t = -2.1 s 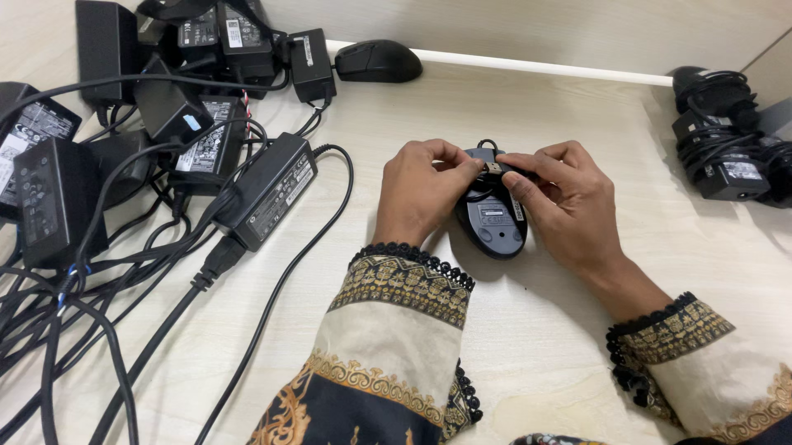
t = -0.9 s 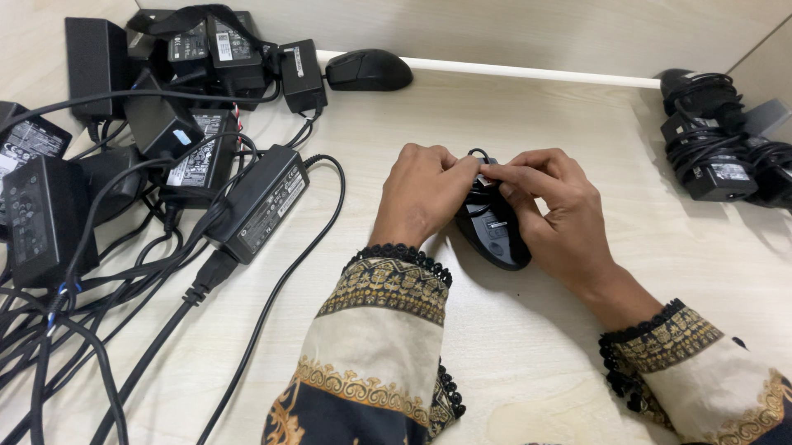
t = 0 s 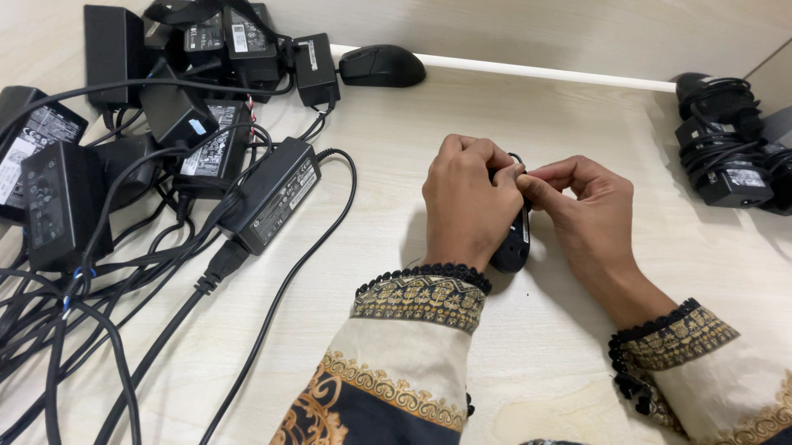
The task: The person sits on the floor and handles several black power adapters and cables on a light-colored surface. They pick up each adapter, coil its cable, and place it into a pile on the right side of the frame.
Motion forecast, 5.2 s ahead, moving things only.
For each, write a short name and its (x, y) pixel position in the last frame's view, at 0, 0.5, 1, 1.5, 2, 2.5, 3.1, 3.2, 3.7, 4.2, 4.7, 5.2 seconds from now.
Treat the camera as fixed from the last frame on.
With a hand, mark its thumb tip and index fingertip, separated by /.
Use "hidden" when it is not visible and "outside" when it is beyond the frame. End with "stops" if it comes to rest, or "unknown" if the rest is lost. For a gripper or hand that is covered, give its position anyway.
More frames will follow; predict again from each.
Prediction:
black wired mouse with wrapped cable: (512, 229) (505, 214) (514, 205) (512, 186) (724, 97) outside outside outside outside outside stops
left hand: (514, 168)/(507, 171) (489, 158)/(468, 157) (523, 169)/(480, 141) (511, 151)/(450, 135) (728, 116)/(682, 103) outside outside outside outside/(791, 68) (558, 104)/(553, 82) (359, 162)/(345, 117) (315, 137)/(302, 90)
right hand: (523, 181)/(527, 177) (526, 180)/(525, 163) (538, 169)/(530, 158) (519, 188)/(516, 167) (743, 113)/(725, 100) outside outside outside outside (572, 101)/(594, 62) (400, 164)/(401, 130) (376, 163)/(375, 130)

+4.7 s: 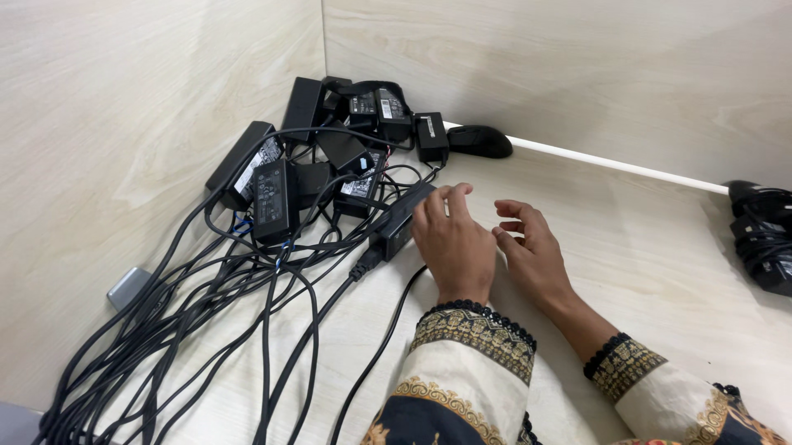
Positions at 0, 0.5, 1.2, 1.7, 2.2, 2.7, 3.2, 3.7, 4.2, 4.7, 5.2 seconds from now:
slim black power adapter with frayed cable: (273, 199) (273, 199) (284, 177) (415, 151) (531, 166) (616, 212) (584, 233) (570, 258) (545, 223) (532, 204) (537, 218)
left hand: (468, 222)/(464, 191) (452, 200)/(453, 172) (287, 213)/(238, 208) (390, 198)/(365, 143) (505, 200)/(495, 205) (627, 247)/(618, 251) (579, 229)/(593, 186) (575, 269)/(596, 225) (578, 238)/(572, 190) (579, 196)/(536, 177) (585, 206)/(549, 219)
right hand: (495, 229)/(498, 206) (479, 225)/(480, 203) (331, 224)/(321, 206) (390, 156)/(372, 165) (545, 156)/(529, 167) (625, 212)/(614, 210) (631, 229)/(604, 238) (617, 234)/(598, 249) (609, 226)/(595, 227) (595, 239)/(578, 243) (582, 226)/(571, 240)

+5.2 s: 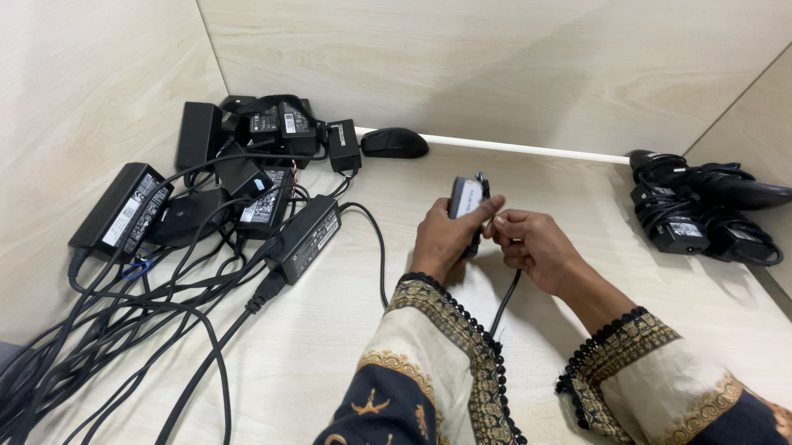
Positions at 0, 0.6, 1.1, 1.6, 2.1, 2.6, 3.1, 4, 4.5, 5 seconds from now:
slim black power adapter with frayed cable: (467, 208) (497, 193) (459, 185) (473, 189) (468, 191) (472, 202) (480, 209) (563, 214) (553, 227) (519, 193)
left hand: (495, 200)/(468, 215) (518, 191)/(488, 203) (485, 176)/(464, 194) (501, 179)/(461, 191) (488, 187)/(456, 199) (496, 197)/(460, 195) (505, 210)/(467, 200) (574, 221)/(603, 189) (551, 240)/(570, 204) (539, 211)/(507, 177)
right hand: (499, 218)/(491, 235) (527, 242)/(519, 255) (524, 192)/(510, 207) (543, 192)/(530, 205) (522, 222)/(511, 228) (533, 223)/(524, 226) (532, 224)/(525, 221) (564, 229)/(562, 222) (562, 227)/(551, 222) (540, 220)/(529, 218)

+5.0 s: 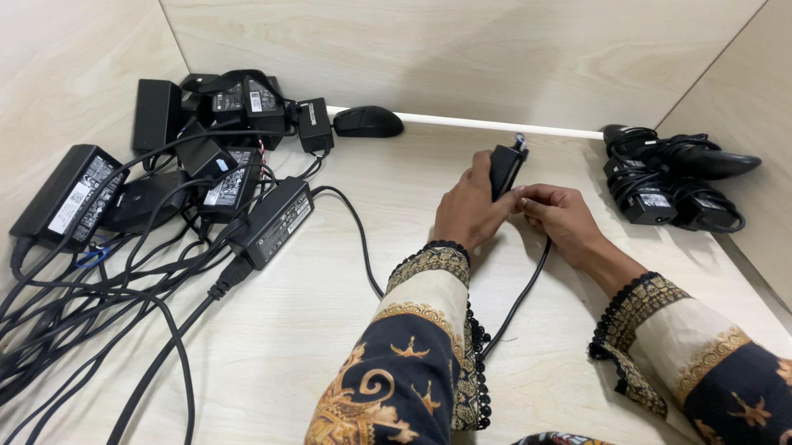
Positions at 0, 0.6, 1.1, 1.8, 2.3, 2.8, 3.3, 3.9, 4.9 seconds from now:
slim black power adapter with frayed cable: (501, 173) (493, 177) (471, 175) (510, 212) (500, 211) (481, 200) (476, 177) (478, 179) (467, 178)
left hand: (520, 191)/(489, 158) (514, 186)/(471, 167) (486, 174)/(460, 169) (498, 217)/(520, 192) (492, 235)/(491, 183) (492, 217)/(462, 193) (493, 180)/(455, 180) (458, 145)/(471, 176) (441, 163)/(457, 180)
right hand: (522, 201)/(511, 199) (507, 208)/(498, 212) (506, 212)/(498, 218) (538, 176)/(541, 203) (519, 203)/(508, 191) (504, 202)/(501, 185) (528, 167)/(511, 177) (508, 172)/(497, 189) (492, 172)/(484, 186)

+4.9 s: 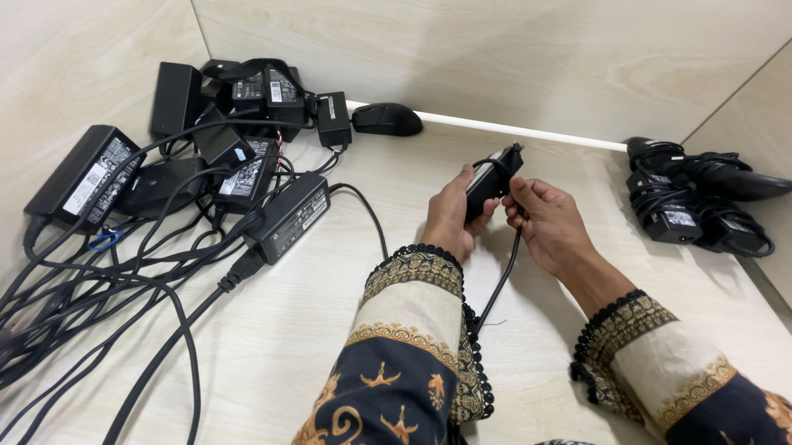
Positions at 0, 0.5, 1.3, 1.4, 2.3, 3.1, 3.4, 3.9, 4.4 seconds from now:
slim black power adapter with frayed cable: (490, 182) (488, 182) (499, 192) (495, 176) (497, 158) (503, 175) (508, 177) (477, 177) (480, 207)
left hand: (465, 166)/(479, 183) (461, 170)/(480, 189) (509, 154)/(482, 191) (531, 177)/(476, 181) (497, 120)/(515, 143) (489, 144)/(504, 164) (521, 149)/(490, 168) (503, 173)/(464, 180) (446, 154)/(391, 122)
right hand: (518, 177)/(508, 191) (510, 196)/(507, 185) (519, 189)/(506, 199) (515, 187)/(501, 195) (564, 130)/(556, 138) (521, 167)/(509, 168) (531, 167)/(515, 188) (506, 188)/(502, 199) (469, 167)/(473, 151)

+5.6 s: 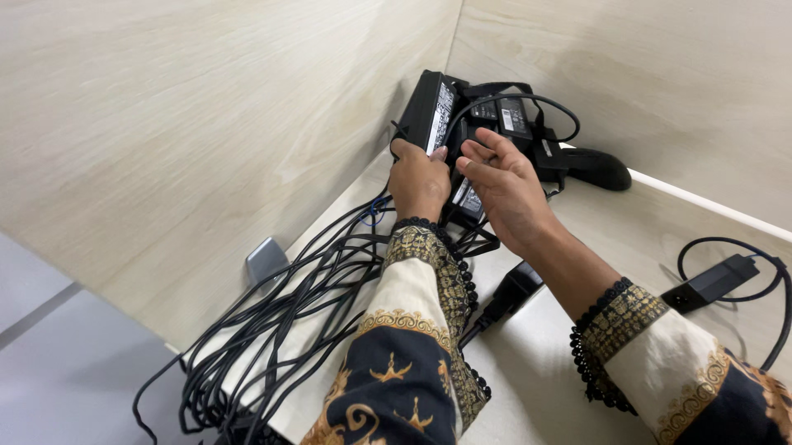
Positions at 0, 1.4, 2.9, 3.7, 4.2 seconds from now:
black HP adapter with thick power cord: (520, 284) (520, 284) outside outside outside
large black adapter with white label: (427, 114) (450, 131) (518, 143) stops
left hand: (441, 150)/(413, 158) (506, 158)/(444, 136) (626, 255)/(591, 266) (739, 260)/(694, 233) (692, 264)/(682, 267)
right hand: (469, 160)/(478, 133) (531, 236)/(539, 201) (791, 260)/outside (715, 252)/(704, 226) (751, 236)/(707, 247)

